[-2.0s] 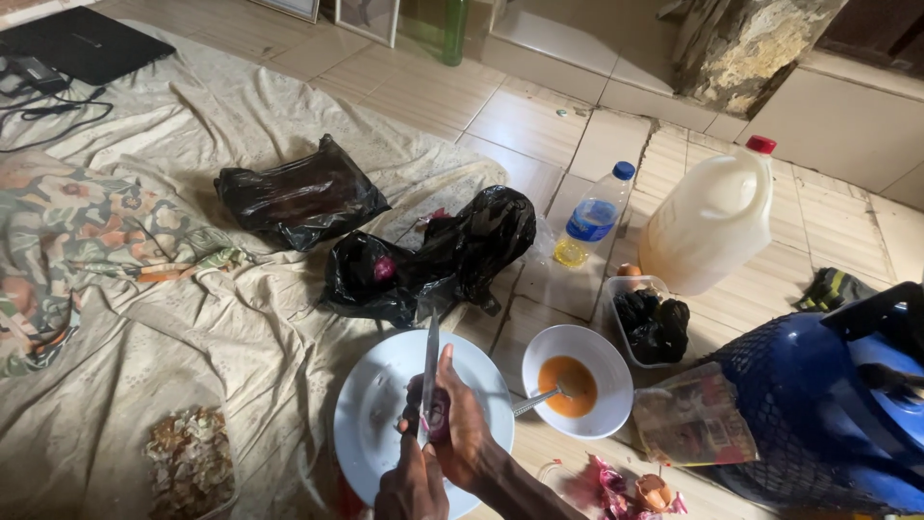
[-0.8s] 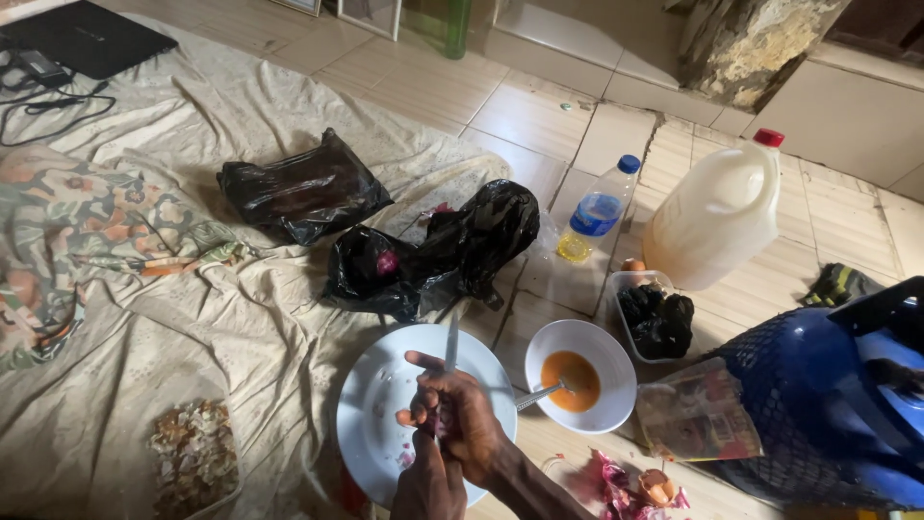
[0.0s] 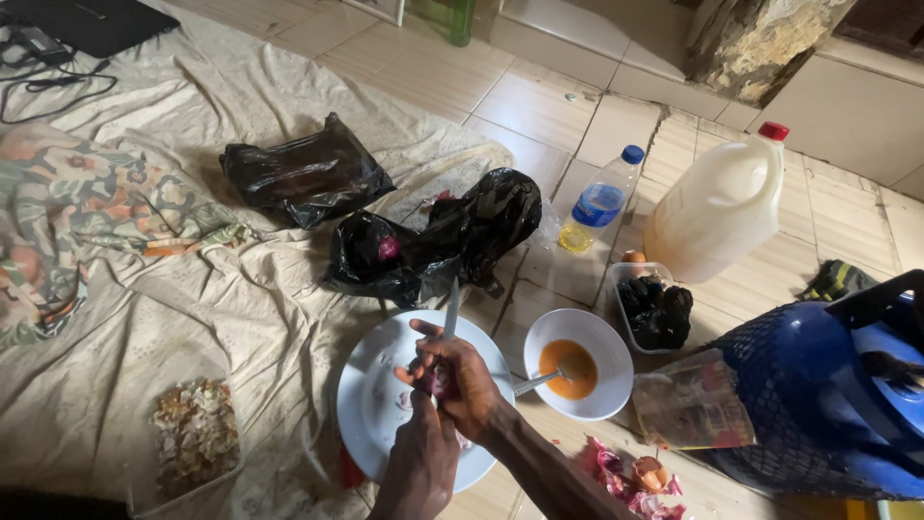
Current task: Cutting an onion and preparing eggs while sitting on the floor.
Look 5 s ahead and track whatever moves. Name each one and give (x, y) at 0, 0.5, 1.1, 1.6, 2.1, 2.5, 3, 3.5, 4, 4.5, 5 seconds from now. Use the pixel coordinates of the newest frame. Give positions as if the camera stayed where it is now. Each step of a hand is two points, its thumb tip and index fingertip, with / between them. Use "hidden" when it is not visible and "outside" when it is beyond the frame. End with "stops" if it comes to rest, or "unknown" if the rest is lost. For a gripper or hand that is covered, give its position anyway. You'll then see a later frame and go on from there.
red-handled kitchen knife: (445, 342) (439, 343) (404, 335) (404, 339) (430, 352) (429, 349) (428, 355) (414, 359) (406, 359) (396, 368) (399, 370)
peeled red onion: (439, 378) (436, 372) (438, 405) (439, 423) (441, 409) (440, 409) (443, 421) (440, 420) (434, 409) stops
left hand: (449, 424)/(425, 392) (437, 424)/(424, 404) (415, 396)/(393, 380) (422, 401)/(417, 396) (426, 410)/(421, 381) (425, 415)/(414, 382) (426, 419)/(426, 398) (435, 432)/(422, 408) (427, 417)/(401, 403) (424, 412)/(416, 398) (424, 413)/(419, 413)
right hand: (425, 345)/(414, 326) (456, 307)/(407, 319) (439, 367)/(417, 393) (442, 393)/(426, 389) (443, 379)/(420, 382) (442, 382)/(422, 390) (446, 389)/(427, 390) (443, 386)/(433, 386) (452, 370)/(437, 384) (437, 367)/(405, 381) (442, 373)/(420, 387)

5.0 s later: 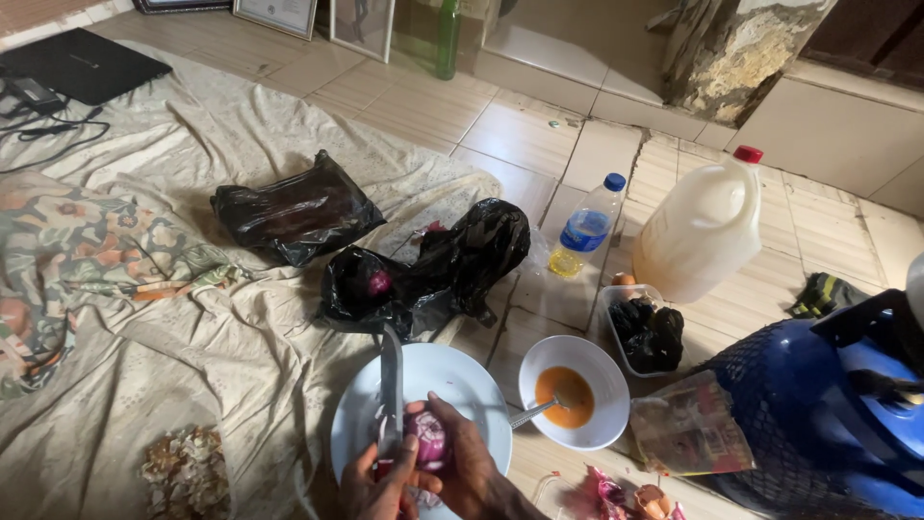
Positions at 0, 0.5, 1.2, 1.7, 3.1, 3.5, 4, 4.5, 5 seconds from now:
red-handled kitchen knife: (391, 399) (392, 408) (395, 387) (402, 376) (394, 388) (391, 386) (382, 369) (449, 409) (419, 410)
left hand: (417, 442)/(413, 442) (433, 468)/(420, 453) (429, 455)/(417, 439) (427, 444)/(400, 404) (412, 433)/(390, 432) (408, 434)/(407, 428) (398, 419)/(396, 432) (427, 452)/(414, 435) (409, 432)/(384, 475)
right hand: (434, 400)/(412, 416) (438, 404)/(419, 412) (454, 405)/(430, 419) (433, 389)/(416, 399) (433, 396)/(375, 407) (427, 407)/(397, 419) (447, 396)/(412, 420) (454, 407)/(430, 416) (468, 395)/(435, 410)

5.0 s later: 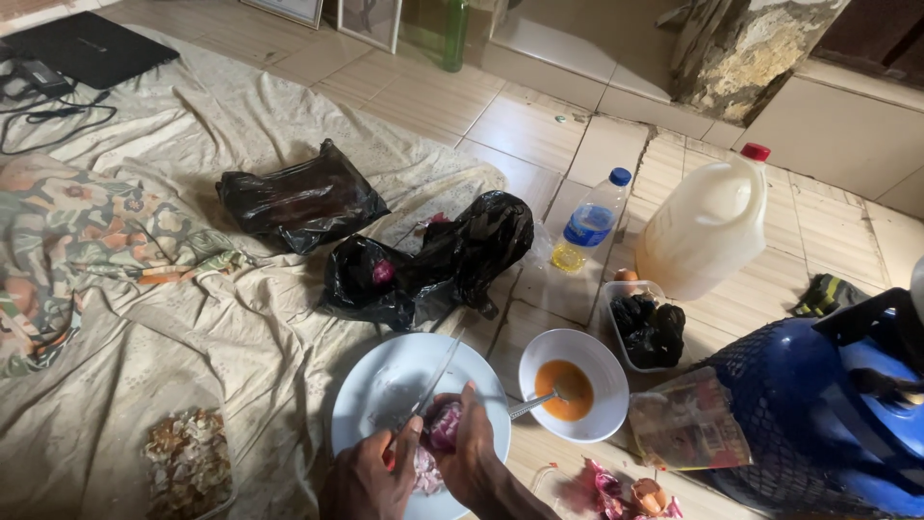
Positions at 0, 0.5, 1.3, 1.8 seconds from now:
red-handled kitchen knife: (424, 400) (438, 409) (428, 382) (428, 394)
left hand: (414, 421)/(389, 463) (411, 454)/(399, 444) (422, 439)/(411, 415) (436, 448)/(414, 401)
right hand: (473, 388)/(440, 402) (473, 392)/(430, 404) (439, 396)/(419, 397) (448, 388)/(418, 394)

